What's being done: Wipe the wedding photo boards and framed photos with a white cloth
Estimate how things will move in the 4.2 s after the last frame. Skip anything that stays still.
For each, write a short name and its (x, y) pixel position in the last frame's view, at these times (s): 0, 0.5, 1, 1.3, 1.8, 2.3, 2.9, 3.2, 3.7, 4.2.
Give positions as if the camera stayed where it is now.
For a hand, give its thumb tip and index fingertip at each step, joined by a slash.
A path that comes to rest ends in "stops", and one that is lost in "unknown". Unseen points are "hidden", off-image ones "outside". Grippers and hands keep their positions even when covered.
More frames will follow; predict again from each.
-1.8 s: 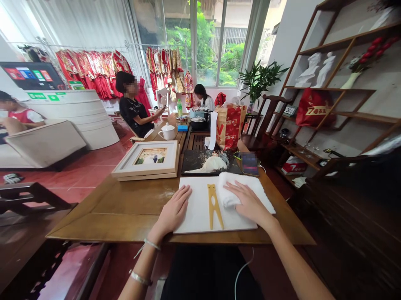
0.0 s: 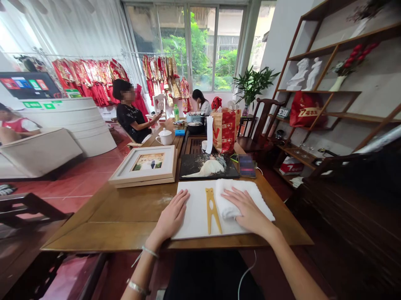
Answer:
white folded cloth: (243, 200) (245, 211) (236, 191) (222, 192) (229, 206) (212, 213) (210, 194) (197, 186) (215, 193) (232, 216)
right hand: (243, 218)/(221, 196) (247, 235)/(221, 209) (230, 202)/(218, 186) (217, 208)/(204, 191) (225, 224)/(206, 205) (199, 229)/(190, 207) (206, 204)/(193, 194) (191, 193)/(181, 189) (207, 209)/(196, 193) (242, 240)/(210, 219)

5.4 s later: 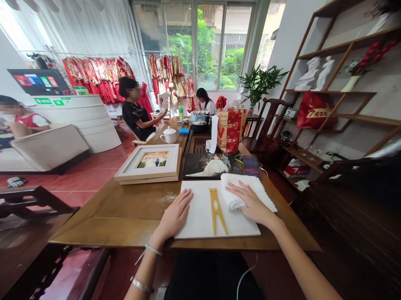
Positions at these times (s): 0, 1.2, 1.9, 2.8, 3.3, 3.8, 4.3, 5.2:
white folded cloth: (247, 193) (247, 207) (231, 192) (222, 195) (224, 209) (220, 236) (198, 186) (215, 213)
right hand: (247, 210)/(226, 189) (240, 228)/(220, 201) (217, 205)/(212, 187) (214, 214)/(202, 194) (218, 232)/(201, 207) (215, 263)/(193, 233) (195, 195)/(186, 191) (209, 234)/(193, 208)

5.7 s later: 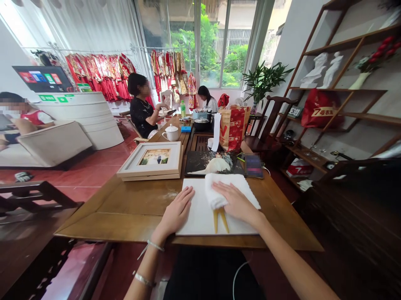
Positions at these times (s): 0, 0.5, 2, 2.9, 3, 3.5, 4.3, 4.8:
white folded cloth: (231, 192) (225, 221) (249, 190) (248, 193) (253, 208) (244, 192) (239, 208) (232, 197)
right hand: (231, 211)/(211, 190) (226, 247)/(198, 217) (248, 207)/(229, 186) (247, 213)/(226, 190) (255, 232)/(227, 203) (237, 203)/(223, 184) (243, 225)/(226, 198) (229, 217)/(214, 192)

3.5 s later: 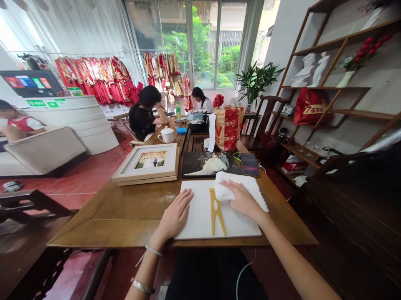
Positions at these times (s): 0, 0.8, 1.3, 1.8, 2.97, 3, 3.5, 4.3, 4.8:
white folded cloth: (240, 191) (236, 207) (229, 197) (236, 208) (226, 192) (224, 194) (224, 229) (217, 193) (205, 186)
right hand: (234, 202)/(220, 184) (241, 224)/(223, 197) (227, 216)/(211, 192) (244, 228)/(219, 204) (224, 210)/(206, 189) (221, 212)/(204, 191) (225, 256)/(198, 228) (215, 207)/(201, 194) (202, 195)/(189, 187)

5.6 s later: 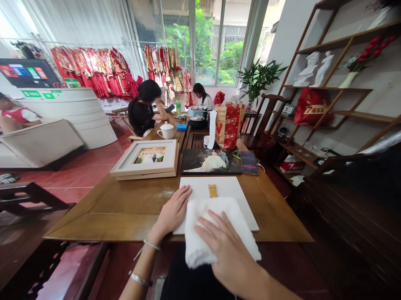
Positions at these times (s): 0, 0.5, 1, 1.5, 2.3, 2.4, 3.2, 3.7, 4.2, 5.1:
white folded cloth: (219, 229) (235, 185) (259, 229) (240, 190) (232, 185) (229, 191) (225, 179) (222, 229) (218, 185) (212, 189)
right hand: (215, 257)/(193, 229) (230, 195)/(218, 180) (266, 256)/(231, 226) (240, 207)/(220, 187) (228, 199)/(214, 181) (226, 208)/(210, 187) (223, 188)/(215, 175) (230, 254)/(199, 224) (215, 198)/(203, 181) (209, 202)/(196, 187)

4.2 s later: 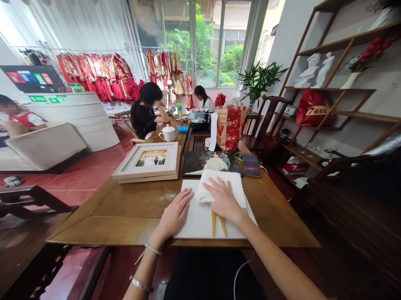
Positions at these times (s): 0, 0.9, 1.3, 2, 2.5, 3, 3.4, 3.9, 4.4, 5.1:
white folded cloth: (221, 187) (215, 192) (200, 184) (220, 245) (221, 190) (226, 219) (239, 186) (259, 233) (244, 188) (243, 194)
right hand: (218, 201)/(206, 184) (212, 205)/(198, 190) (197, 195)/(186, 184) (217, 280)/(191, 242) (216, 207)/(203, 187) (239, 247)/(204, 220) (237, 201)/(221, 182) (272, 257)/(238, 236) (246, 206)/(227, 187) (241, 204)/(229, 187)

